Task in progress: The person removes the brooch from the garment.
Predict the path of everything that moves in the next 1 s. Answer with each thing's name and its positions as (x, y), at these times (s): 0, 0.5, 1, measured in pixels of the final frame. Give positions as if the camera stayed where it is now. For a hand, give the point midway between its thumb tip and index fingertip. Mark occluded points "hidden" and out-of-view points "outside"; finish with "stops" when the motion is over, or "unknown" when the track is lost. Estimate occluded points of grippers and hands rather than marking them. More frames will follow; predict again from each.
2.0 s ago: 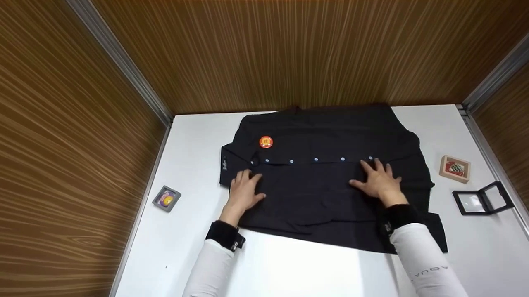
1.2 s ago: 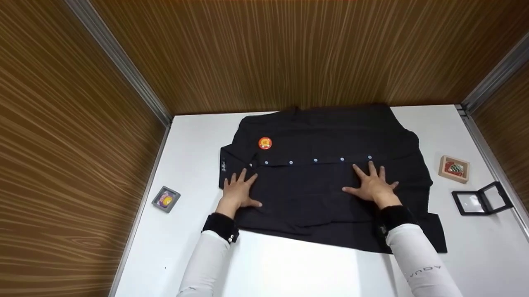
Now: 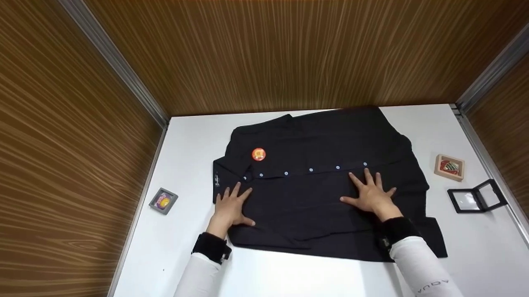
left hand: (257, 204) (257, 201) (266, 169)
right hand: (349, 183) (349, 183) (311, 173)

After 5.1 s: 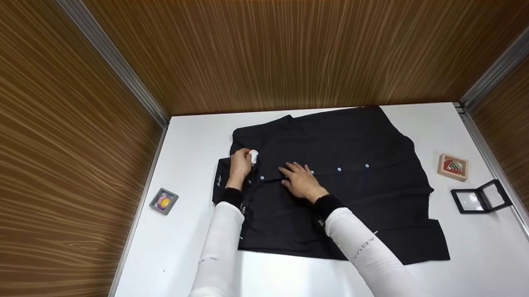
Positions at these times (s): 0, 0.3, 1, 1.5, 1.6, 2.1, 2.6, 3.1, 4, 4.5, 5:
right hand: (286, 173) (277, 173) (271, 170) stops

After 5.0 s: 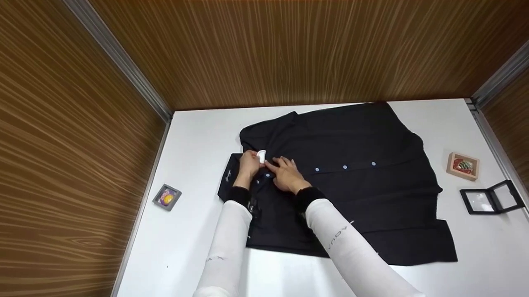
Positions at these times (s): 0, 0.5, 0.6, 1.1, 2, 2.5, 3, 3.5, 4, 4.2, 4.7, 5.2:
round red and yellow brooch: (260, 156) (261, 155) (261, 155) (258, 161) (261, 156) (276, 157) (282, 157) (283, 157) stops
left hand: (262, 155) (263, 153) (263, 153) (260, 155) (262, 152) (276, 152) (282, 154) stops
right hand: (275, 168) (275, 169) (275, 169) (275, 169) (281, 164) (287, 156) (289, 156) (289, 156) (290, 155) (289, 156) (290, 157) (296, 155)

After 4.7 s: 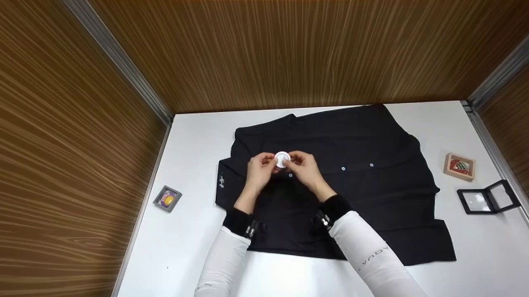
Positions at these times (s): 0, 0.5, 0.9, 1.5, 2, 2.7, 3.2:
round red and yellow brooch: (282, 159) (284, 160) (284, 163) (286, 169) (307, 169) (366, 165) (423, 174)
left hand: (281, 156) (283, 156) (285, 159) (286, 163) (277, 175) (271, 182) unknown
right hand: (288, 158) (293, 156) (292, 159) (294, 165) (315, 164) (374, 161) (431, 170)

